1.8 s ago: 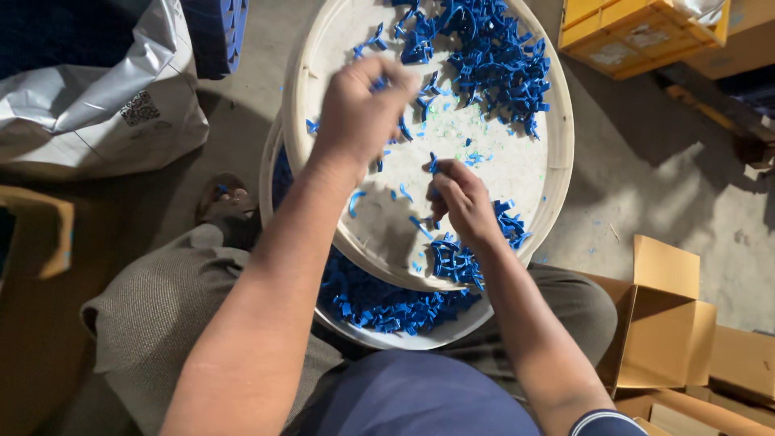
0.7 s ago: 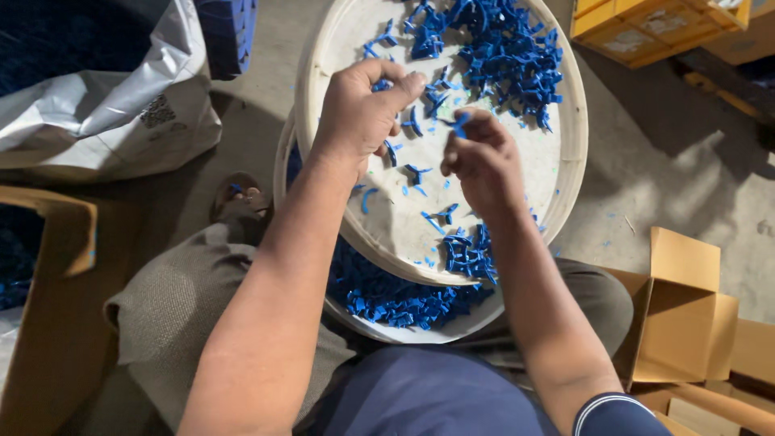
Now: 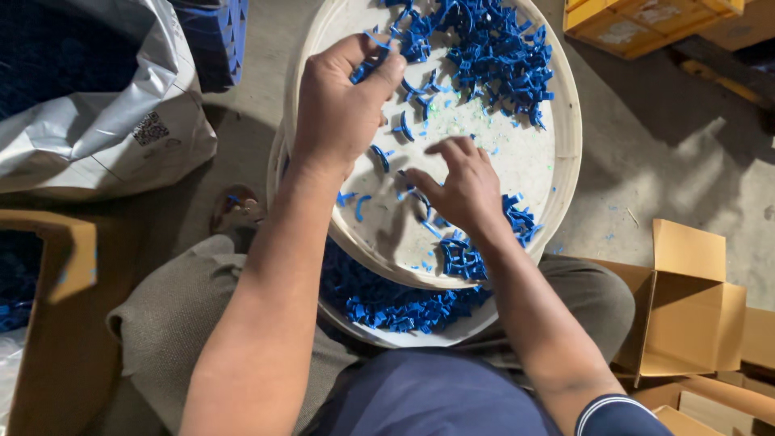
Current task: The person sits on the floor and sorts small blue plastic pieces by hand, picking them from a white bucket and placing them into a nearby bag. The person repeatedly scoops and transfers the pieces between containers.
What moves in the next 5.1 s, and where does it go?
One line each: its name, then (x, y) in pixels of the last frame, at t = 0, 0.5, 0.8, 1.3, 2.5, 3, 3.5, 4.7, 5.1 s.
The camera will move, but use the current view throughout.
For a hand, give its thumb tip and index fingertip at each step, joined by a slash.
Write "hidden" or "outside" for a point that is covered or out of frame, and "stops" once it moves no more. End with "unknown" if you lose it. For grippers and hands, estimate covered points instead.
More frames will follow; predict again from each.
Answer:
handful of blue plastic clips: (367, 67) (344, 55) (353, 70) (361, 72) (391, 97) (357, 81) (350, 87) (413, 118) (442, 153)
left hand: (404, 61)/(402, 65) (370, 17)/(372, 43) (352, 4)/(357, 22) outside/(371, 40) (410, 96)/(400, 90) (371, 30)/(368, 37) (340, 28)/(342, 31) (441, 109)/(436, 118) (445, 164)/(439, 175)
right hand: (409, 179)/(427, 155) (411, 189)/(415, 167) (378, 120)/(392, 101) (416, 100)/(428, 79) (398, 148)/(398, 151) (378, 182)/(375, 172) (375, 105)/(379, 70) (502, 146)/(487, 135) (477, 139)/(455, 127)

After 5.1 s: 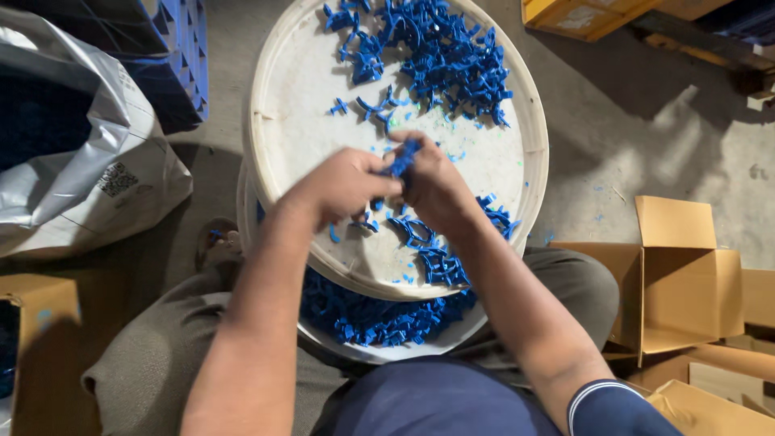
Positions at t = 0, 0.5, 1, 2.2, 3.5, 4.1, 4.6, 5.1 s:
handful of blue plastic clips: (390, 171) (337, 153) (287, 123) outside hidden hidden hidden hidden
small heap of blue plastic pieces: (451, 251) (451, 251) (451, 251) (451, 251) (451, 251) (422, 217) (412, 229) (397, 298)
left hand: (394, 182)/(392, 192) (342, 113)/(350, 117) (294, 92)/(290, 95) outside (385, 226)/(383, 198) (383, 252)/(367, 188) (380, 242)/(378, 188) (353, 296)/(370, 261)
right hand: (418, 153)/(398, 142) (390, 167)/(396, 157) (391, 195)/(385, 178) (385, 252)/(371, 223) unknown

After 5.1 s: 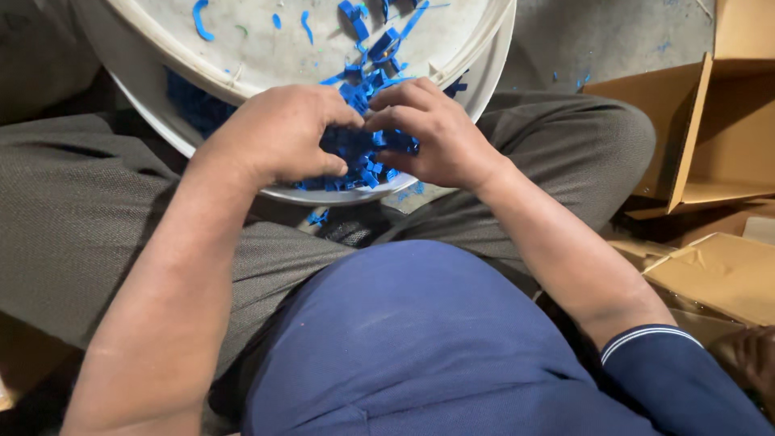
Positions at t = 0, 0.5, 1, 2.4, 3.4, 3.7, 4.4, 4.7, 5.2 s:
left hand: (342, 166)/(359, 122) (321, 144)/(331, 113) (326, 84)/(332, 71) (351, 59)/(342, 34) (353, 64)/(336, 58) (335, 67)/(336, 65) (297, 0)/outside (316, 123)/(300, 112) (317, 171)/(303, 151)
right hand: (382, 157)/(374, 122) (439, 35)/(447, 12) (366, 108)/(360, 43) (395, 178)/(382, 157) (404, 28)/outside (369, 44)/(375, 19) (422, 75)/(444, 65) (419, 91)/(421, 81) (388, 192)/(380, 171)

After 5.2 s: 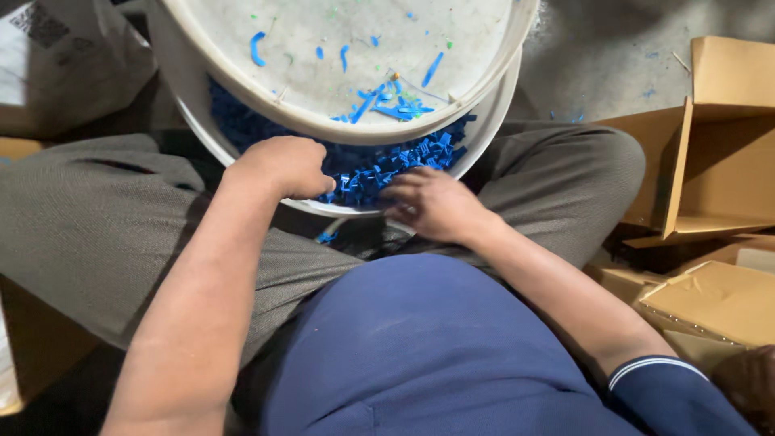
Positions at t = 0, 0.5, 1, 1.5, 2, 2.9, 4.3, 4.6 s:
left hand: (327, 190)/(314, 171) (333, 110)/(324, 68) outside outside outside (391, 7)/(390, 16) outside outside
right hand: (394, 210)/(386, 191) (373, 174)/(384, 141) outside outside outside outside outside outside

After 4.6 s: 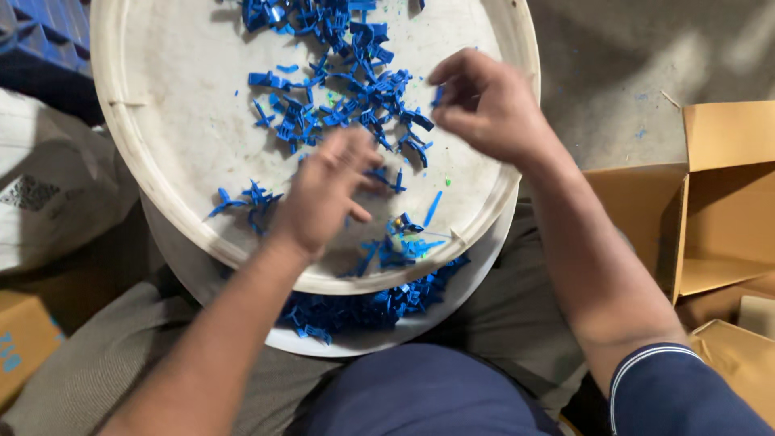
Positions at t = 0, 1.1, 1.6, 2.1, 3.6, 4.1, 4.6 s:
single blue plastic clip: (440, 94) (487, 145) stops
left hand: (363, 146)/(381, 149) (346, 145)/(343, 147) (369, 197)/(356, 178) (337, 204)/(327, 204) (296, 122)/(293, 119) (380, 221)/(377, 218) (323, 151)/(349, 170)
right hand: (435, 120)/(433, 89) (392, 184)/(398, 172) (372, 185)/(379, 182) (372, 193)/(391, 181) (336, 196)/(342, 177) (385, 189)/(394, 182) (372, 191)/(360, 147)

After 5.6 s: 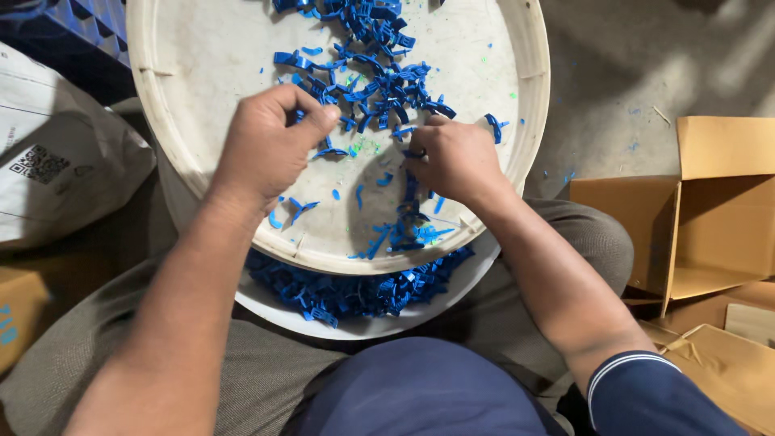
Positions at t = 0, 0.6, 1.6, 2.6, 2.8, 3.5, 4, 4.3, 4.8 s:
curved blue plastic clip: hidden hidden hidden (343, 129) (353, 129) (343, 149) (345, 153) (353, 164) (372, 147)
few blue plastic clips: hidden hidden hidden (383, 150) (391, 145) (401, 146) (437, 146) (436, 131) (424, 146)
left hand: (338, 115)/(329, 127) (362, 124)/(359, 137) (374, 142)/(367, 167) (393, 178)/(384, 182) (394, 173)/(386, 186) (391, 168)/(385, 183) (384, 161)/(382, 168) (383, 162)/(379, 170) (391, 178)/(389, 195)
right hand: (407, 164)/(416, 150) (416, 148)/(411, 134) (420, 147)/(427, 139) (395, 168)/(395, 143) (404, 161)/(404, 142) (410, 150)/(397, 132) (409, 137)/(412, 127) (421, 115)/(425, 110) (430, 119)/(423, 114)

